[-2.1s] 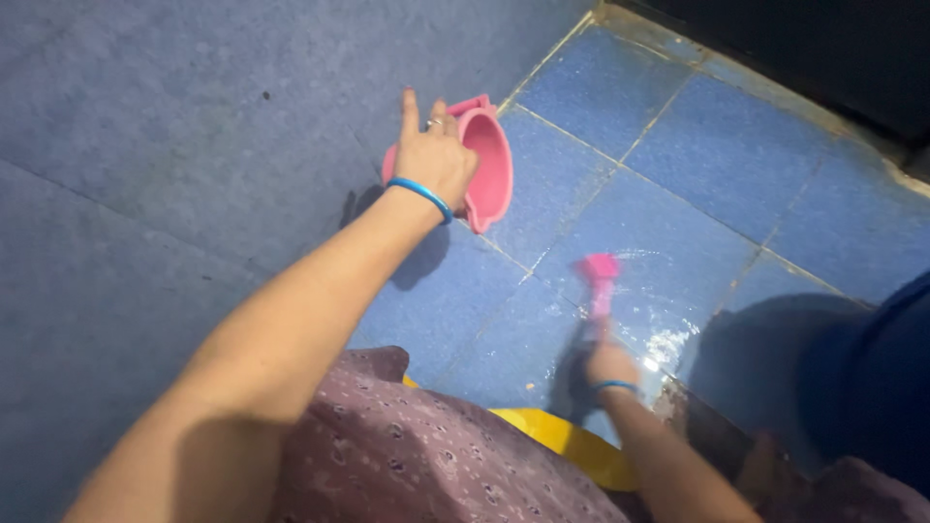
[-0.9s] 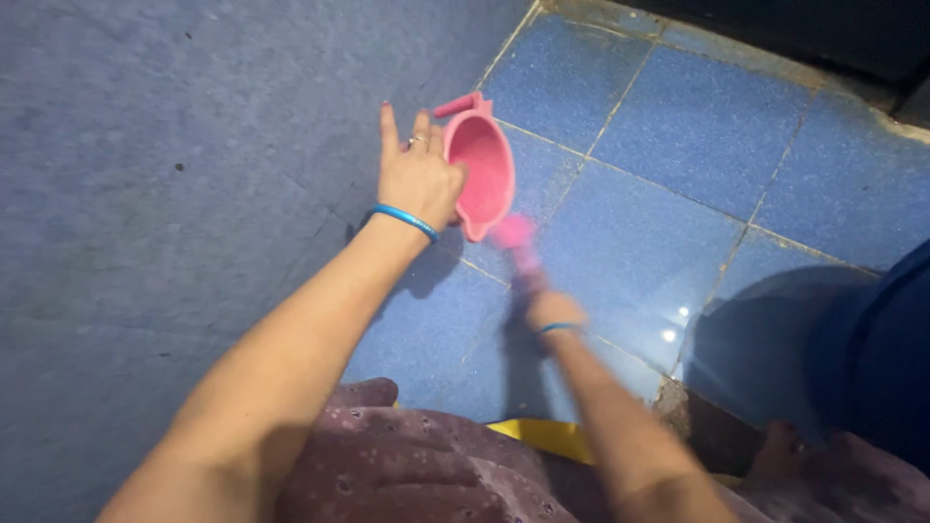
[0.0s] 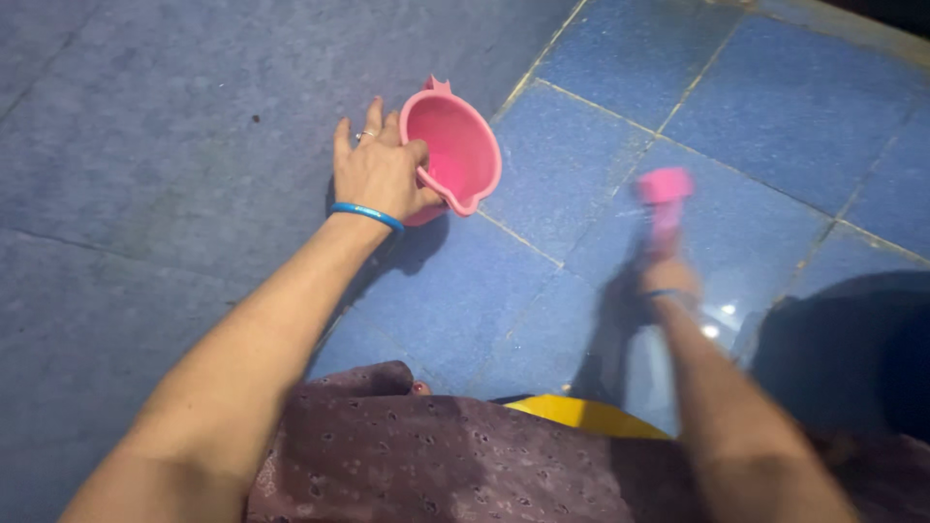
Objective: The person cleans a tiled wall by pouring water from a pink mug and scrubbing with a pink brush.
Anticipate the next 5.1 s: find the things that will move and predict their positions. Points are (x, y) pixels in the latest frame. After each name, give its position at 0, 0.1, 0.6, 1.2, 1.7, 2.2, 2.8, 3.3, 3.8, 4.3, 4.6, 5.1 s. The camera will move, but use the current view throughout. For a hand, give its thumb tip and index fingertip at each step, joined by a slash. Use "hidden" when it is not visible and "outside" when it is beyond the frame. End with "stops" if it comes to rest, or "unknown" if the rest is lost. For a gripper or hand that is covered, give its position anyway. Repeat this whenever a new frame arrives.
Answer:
pink plastic mug: (445, 153) (426, 157) (437, 157) (501, 166) (543, 151) (539, 147) (461, 185) (480, 135) (658, 182) outside outside outside
pink scrub brush: (664, 200) (758, 197) (477, 244) (623, 234) (723, 213) (539, 235) (530, 247) (605, 225) (745, 261) (699, 295) (727, 247) (737, 249)
left hand: (445, 204)/(420, 162) (431, 210)/(407, 166) (438, 205)/(416, 161) (500, 199)/(486, 175) (536, 179)/(528, 161) (533, 187)/(516, 151) (492, 191)/(482, 174) (536, 164)/(522, 149) (652, 196)/(626, 149) outside outside outside
right hand: (650, 259)/(665, 261) (711, 242)/(747, 225) (512, 284)/(516, 268) (617, 302)/(626, 276) (699, 268)/(721, 242) (570, 281)/(569, 252) (555, 307)/(548, 270) (610, 279)/(621, 250) (720, 280)/(706, 283) (682, 281)/(684, 283) (656, 287)/(655, 286) (684, 304)/(681, 302)

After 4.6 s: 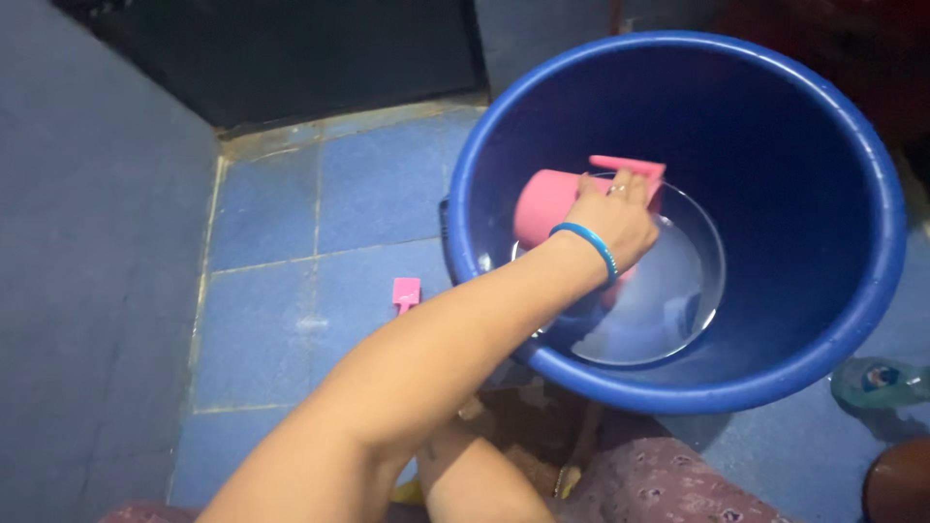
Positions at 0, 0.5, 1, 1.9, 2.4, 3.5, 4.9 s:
pink plastic mug: (578, 208) (581, 269) (673, 240) outside outside (123, 515) (98, 479)
pink scrub brush: (407, 298) (414, 294) (381, 294) (315, 393) (306, 373) (311, 436) (266, 463)
left hand: (627, 232)/(635, 202) (625, 307)/(624, 300) (649, 289)/(617, 228) outside outside outside (141, 499)/(97, 513)
right hand: (378, 365)/(387, 359) (405, 361)/(413, 356) (380, 350)/(388, 343) (334, 411)/(338, 394) (337, 390)/(357, 384) (317, 433)/(321, 425) (286, 465)/(255, 449)

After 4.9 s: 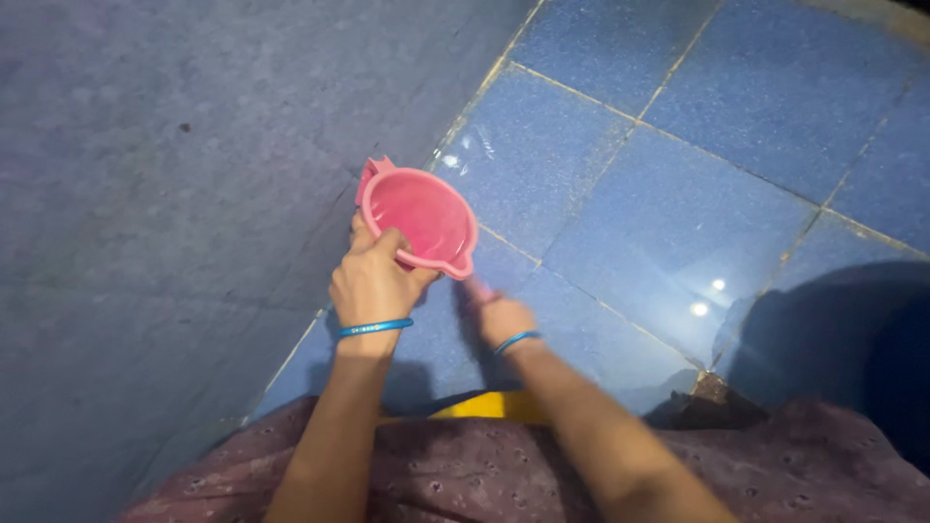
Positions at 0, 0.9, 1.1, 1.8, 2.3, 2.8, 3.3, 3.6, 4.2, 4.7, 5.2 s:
pink plastic mug: (417, 222) (449, 220) (449, 227) (495, 225) (472, 220) (448, 226) (428, 229) (432, 249) (492, 254) (467, 268) (401, 243)
pink scrub brush: (474, 288) (484, 270) (625, 173) (496, 286) (584, 210) (726, 169) (472, 282) (586, 182) (497, 165) (483, 143) (508, 233)
left hand: (439, 269)/(403, 254) (467, 255)/(431, 236) (465, 261)/(432, 239) (504, 274)/(476, 247) (488, 256)/(450, 236) (460, 264)/(425, 248) (440, 275)/(407, 256) (446, 277)/(416, 259) (429, 249)/(435, 242) (417, 251)/(409, 203) (360, 233)/(311, 215)
right hand: (489, 304)/(471, 269) (509, 279)/(499, 258) (629, 236)/(633, 244) (511, 295)/(509, 287) (587, 268)/(593, 246) (688, 221)/(696, 212) (494, 296)/(490, 287) (578, 207)/(587, 199) (536, 249)/(529, 178) (523, 201)/(528, 172) (527, 292)/(530, 286)

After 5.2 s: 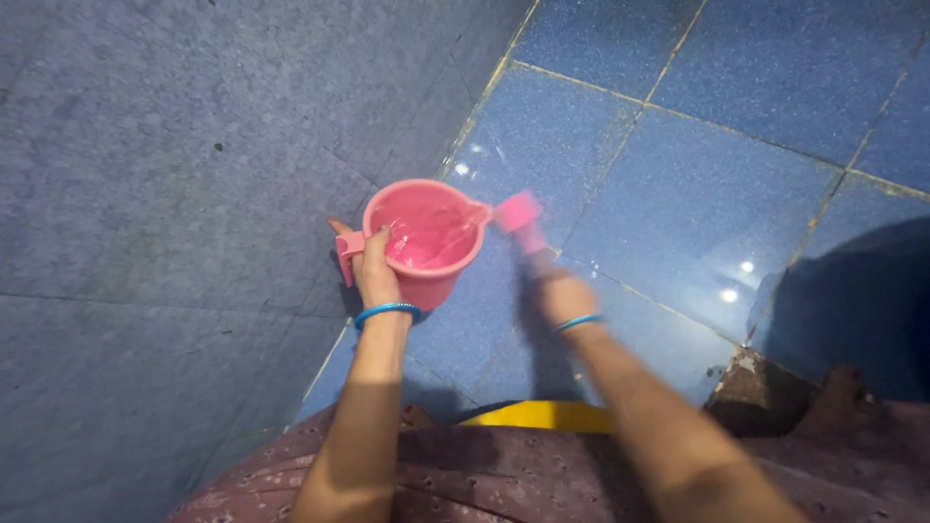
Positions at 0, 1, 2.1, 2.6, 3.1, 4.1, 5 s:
pink plastic mug: (421, 240) (425, 235) (399, 231) (393, 221) (353, 227) (322, 267) (299, 304)
pink scrub brush: (525, 225) (495, 243) (751, 150) (673, 99) (472, 147) (399, 305) (429, 286)
left hand: (382, 231)/(334, 221) (388, 219)/(342, 208) (362, 219)/(323, 214) (346, 217)/(316, 214) (301, 233)/(277, 229) (270, 276)/(247, 272) (231, 319)/(247, 297)
right hand: (549, 282)/(551, 276) (526, 273)/(527, 270) (711, 212)/(724, 206) (660, 164)/(669, 165) (497, 172)/(495, 163) (427, 310)/(420, 295) (482, 309)/(465, 291)

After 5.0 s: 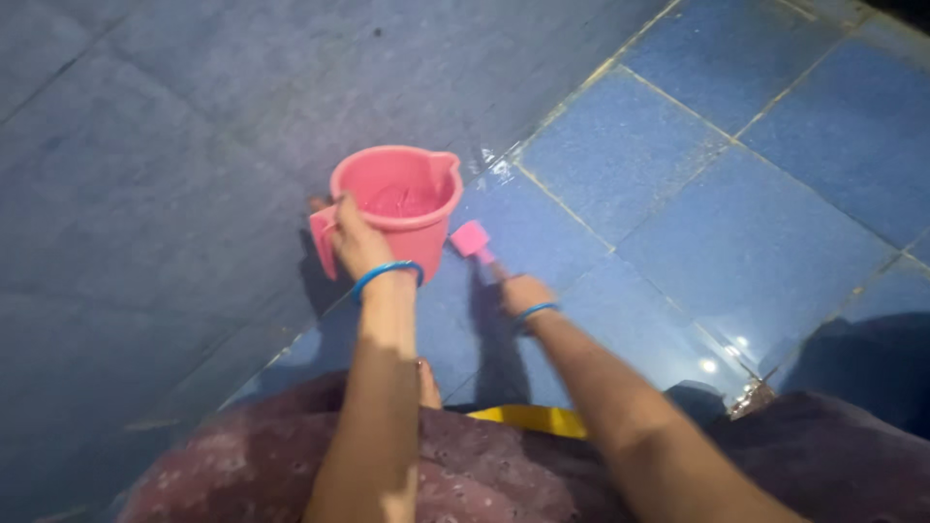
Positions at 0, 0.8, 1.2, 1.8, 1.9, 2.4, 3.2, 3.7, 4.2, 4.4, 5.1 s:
pink plastic mug: (395, 206) (424, 182) (429, 190) (425, 190) (426, 184) (461, 177) (477, 198) (461, 196) (487, 210) (488, 207) (497, 206)
pink scrub brush: (478, 248) (452, 262) (655, 128) (566, 196) (695, 187) (492, 267) (481, 302) (709, 248) (678, 254) (782, 285) (871, 316)
left hand: (342, 194)/(348, 186) (380, 166)/(378, 164) (384, 174)/(370, 168) (381, 177)/(379, 173) (382, 173)/(368, 163) (412, 162)/(394, 152) (432, 165)/(430, 157) (414, 165)/(410, 157) (449, 170)/(449, 169) (452, 166)/(453, 163) (467, 165)/(457, 158)
right hand: (521, 285)/(509, 264) (484, 285)/(475, 274) (642, 172)/(644, 164) (582, 249)/(588, 254) (687, 239)/(694, 237) (533, 303)/(523, 280) (527, 345)/(515, 319) (691, 303)/(695, 295) (678, 316)/(686, 305) (752, 323)/(757, 319) (826, 334)/(843, 341)

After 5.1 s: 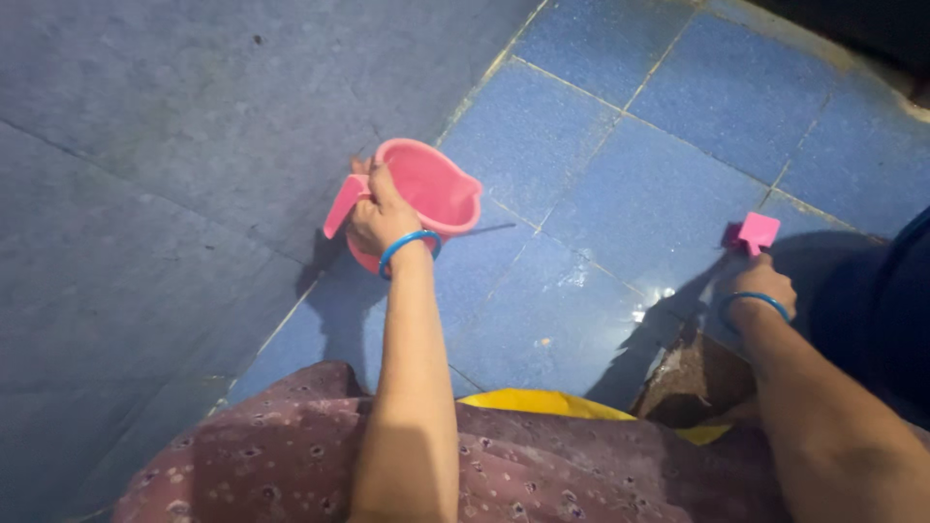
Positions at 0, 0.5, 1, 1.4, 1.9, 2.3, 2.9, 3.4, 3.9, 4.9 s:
pink plastic mug: (416, 199) (472, 200) (469, 184) (449, 191) (416, 205) (388, 229) (437, 214) (421, 181) (410, 189) (107, 291)
pink scrub brush: (756, 238) (494, 267) (722, 209) (492, 300) (535, 282) (611, 253) (498, 263) (672, 163) (599, 160) (466, 108)
left hand: (376, 162)/(365, 157) (442, 160)/(431, 149) (425, 155)/(425, 148) (406, 158)/(402, 153) (376, 166)/(370, 159) (341, 191)/(338, 188) (389, 178)/(392, 172) (373, 160)/(377, 149) (360, 168)/(363, 157) outside/(9, 298)
right hand: (726, 261)/(740, 264) (519, 285)/(509, 265) (705, 259)/(713, 260) (544, 339)/(531, 309) (566, 332)/(569, 323) (626, 307)/(635, 301) (531, 285)/(530, 276) (656, 210)/(669, 206) (605, 211)/(612, 198) (463, 137)/(471, 134)

